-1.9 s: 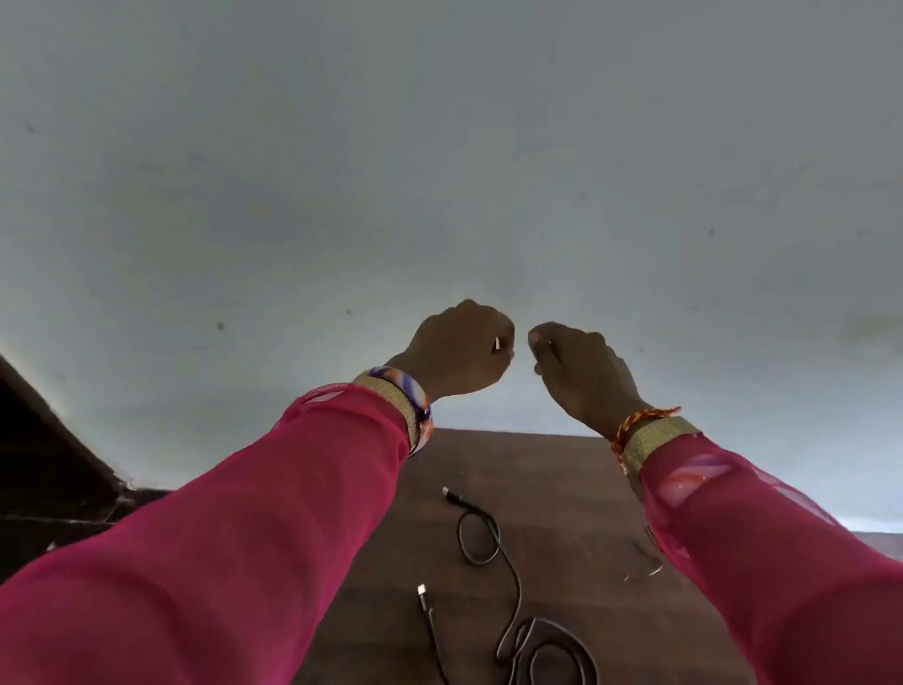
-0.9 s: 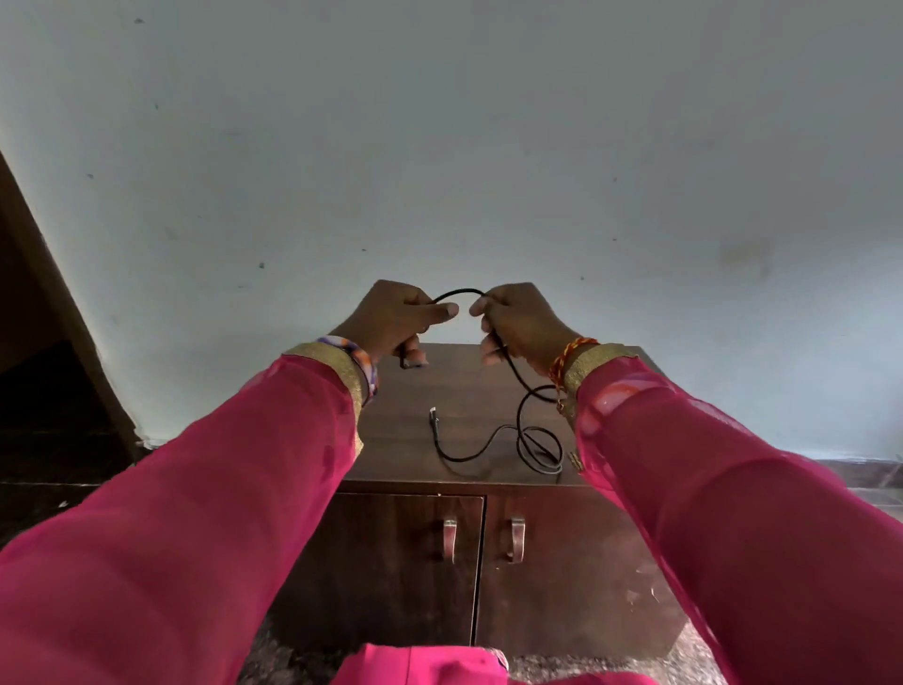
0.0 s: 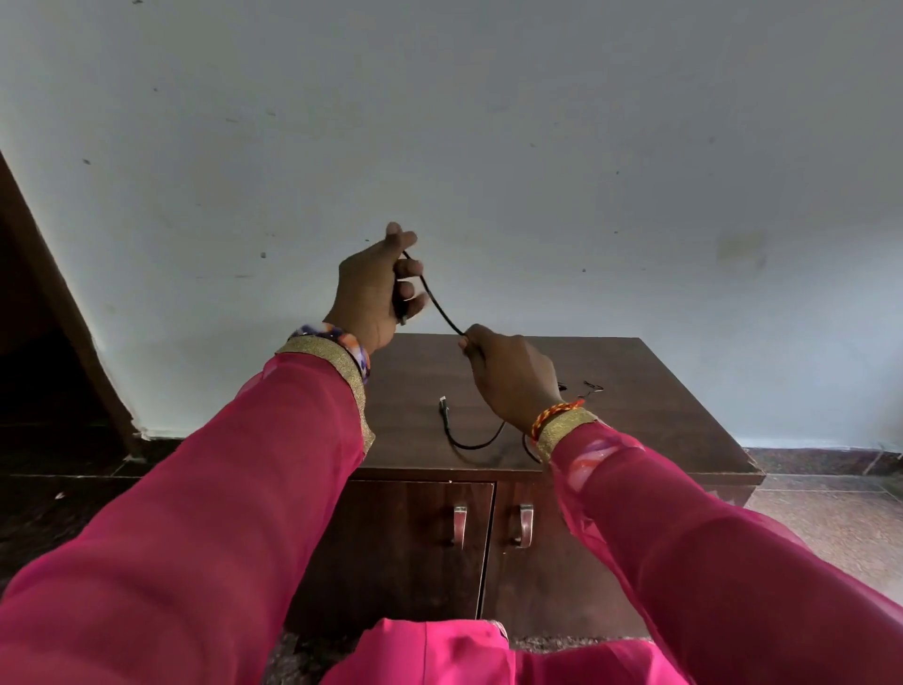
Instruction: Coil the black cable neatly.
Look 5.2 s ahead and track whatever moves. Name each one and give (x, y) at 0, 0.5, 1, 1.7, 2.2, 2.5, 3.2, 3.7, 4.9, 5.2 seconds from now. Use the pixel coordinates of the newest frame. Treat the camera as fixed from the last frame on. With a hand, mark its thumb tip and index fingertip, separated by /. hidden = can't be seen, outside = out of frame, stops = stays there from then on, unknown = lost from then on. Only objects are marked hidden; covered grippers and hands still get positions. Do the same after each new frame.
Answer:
black cable: (449, 319) (435, 335) (432, 285) (457, 296) (433, 308) (467, 299) (480, 311) (426, 269) (486, 372) (512, 386)
left hand: (387, 227)/(415, 243) (400, 289)/(408, 307) (406, 253)/(409, 243) (465, 262)/(489, 287) (410, 251)/(426, 271) (483, 253)/(502, 281) (475, 300)/(480, 327) (401, 241)/(412, 248) (485, 302)/(495, 349) (525, 313)/(534, 370)
right hand: (466, 336)/(470, 345) (456, 331)/(455, 322) (447, 297)/(472, 323) (485, 248)/(517, 282) (454, 291)/(471, 292) (501, 251)/(532, 286) (509, 264)/(529, 262) (472, 327)/(488, 324) (485, 332)/(486, 324) (515, 349)/(518, 351)

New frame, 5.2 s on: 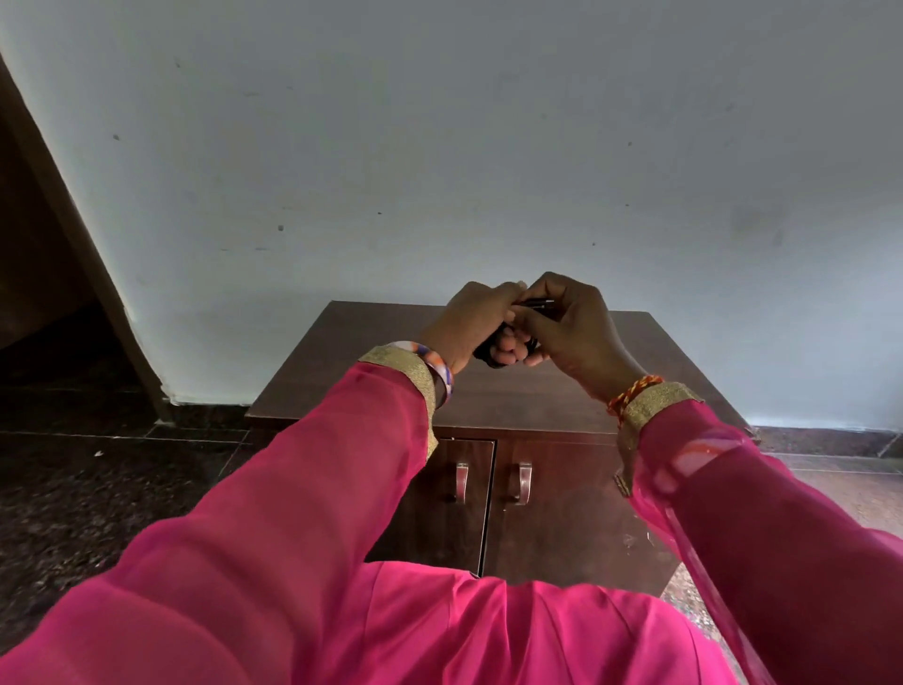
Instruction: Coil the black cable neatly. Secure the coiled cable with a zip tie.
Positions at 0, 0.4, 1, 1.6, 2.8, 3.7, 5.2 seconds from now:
black cable: (505, 339) (544, 320) (540, 366) (536, 363) (523, 353) (520, 378) (517, 374)
thin black zip tie: hidden hidden hidden (579, 372) (525, 341) hidden (508, 351)
left hand: (523, 275)/(530, 329) (534, 312)/(539, 307) (525, 353)/(529, 347) (517, 353)/(516, 347) (510, 346)/(514, 346) (513, 357)/(520, 357) (514, 357)/(514, 349)
right hand: (512, 309)/(515, 311) (542, 303)/(548, 308) (542, 344)/(544, 348) (597, 369)/(595, 369) (532, 346)/(531, 353) (528, 350)/(532, 358) (547, 330)/(531, 334)

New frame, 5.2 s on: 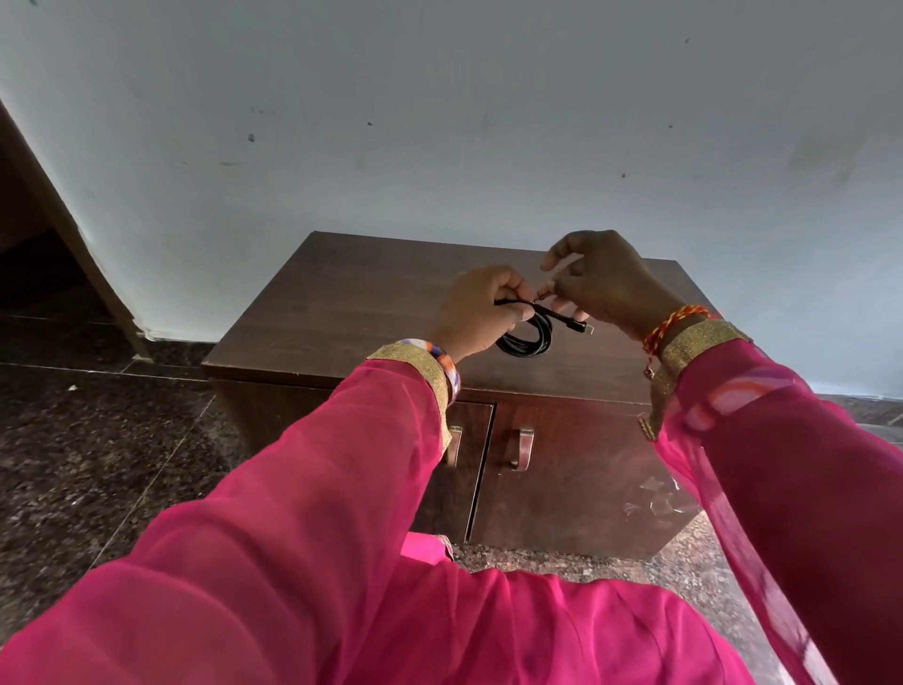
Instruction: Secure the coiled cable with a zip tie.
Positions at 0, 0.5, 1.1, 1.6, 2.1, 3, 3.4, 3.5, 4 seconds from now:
black cable: (525, 329) (533, 303) (560, 303) (554, 325) (541, 315) (607, 286) (556, 294) (558, 277) (537, 311)
thin black zip tie: (516, 301) (549, 274) (556, 284) (562, 293) hidden hidden hidden hidden (558, 278)
left hand: (524, 309)/(524, 299) (541, 285)/(550, 277) (564, 287)/(565, 278) (568, 314)/(552, 300) (568, 309)/(544, 305) (567, 271)/(580, 264) (590, 279)/(566, 275) (592, 262)/(566, 260) (555, 284)/(548, 282)
right hand: (567, 278)/(547, 282) (568, 263)/(543, 259) (582, 243)/(591, 269) (607, 284)/(576, 287) (569, 280)/(553, 267) (587, 284)/(597, 300) (587, 243)/(575, 237) (596, 234)/(570, 212) (590, 269)/(581, 295)

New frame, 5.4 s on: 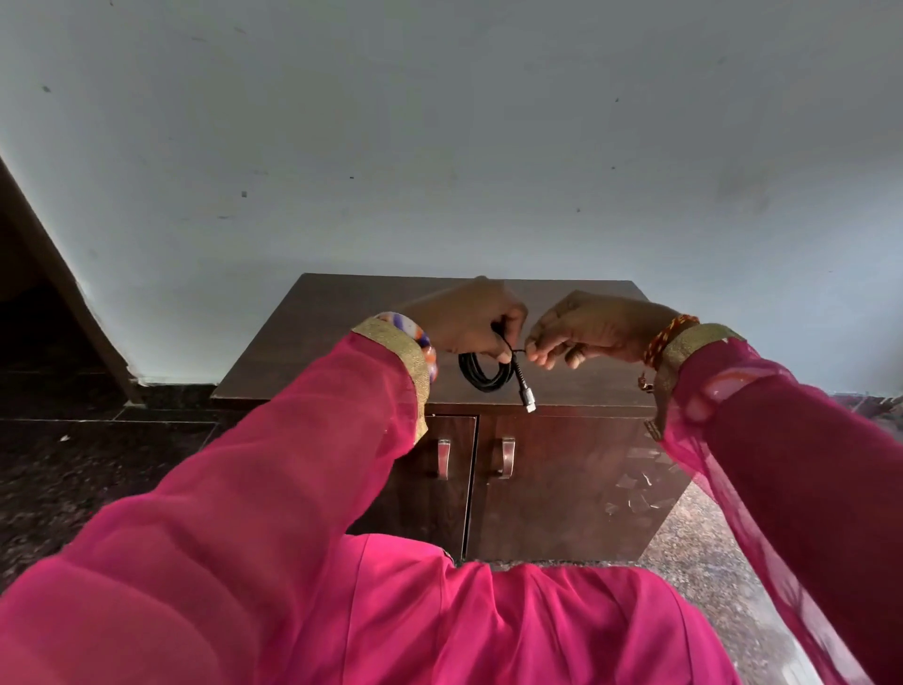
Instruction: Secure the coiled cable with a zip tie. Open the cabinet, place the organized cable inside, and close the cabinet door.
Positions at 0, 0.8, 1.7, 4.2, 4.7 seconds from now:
black cable: (490, 362) (503, 335) (503, 335) (503, 335) (488, 360)
brown cabinet door with sticker marks: (571, 489) (571, 489) (627, 559) (746, 485) (746, 485)
left hand: (506, 351)/(503, 343) (492, 351)/(492, 358) (562, 505)/(537, 491) (395, 410)/(395, 362) (461, 371)/(483, 350)
right hand: (532, 343)/(529, 350) (525, 320)/(534, 349) (599, 500)/(560, 521) (463, 381)/(459, 325) (496, 375)/(492, 357)

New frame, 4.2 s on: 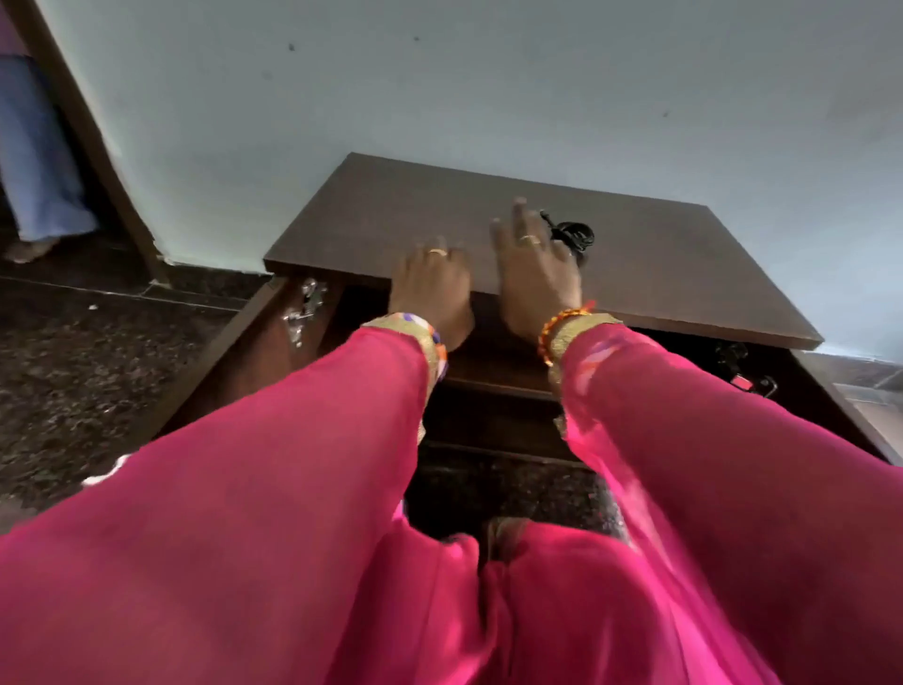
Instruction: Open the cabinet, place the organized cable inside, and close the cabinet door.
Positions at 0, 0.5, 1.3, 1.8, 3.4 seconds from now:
black cable: (571, 237) (556, 260) (546, 316) (541, 348) hidden
brown cabinet door with sticker marks: (851, 417) (851, 417) (851, 417) (851, 417) (639, 420)
left hand: (458, 295)/(460, 246) (529, 266)/(553, 248) (507, 348)/(514, 341) (523, 364)/(518, 364) (353, 318)/(341, 310)
right hand: (531, 276)/(534, 214) (566, 274)/(560, 257) (542, 363)/(528, 339) (614, 371)/(587, 361) (498, 378)/(499, 370)

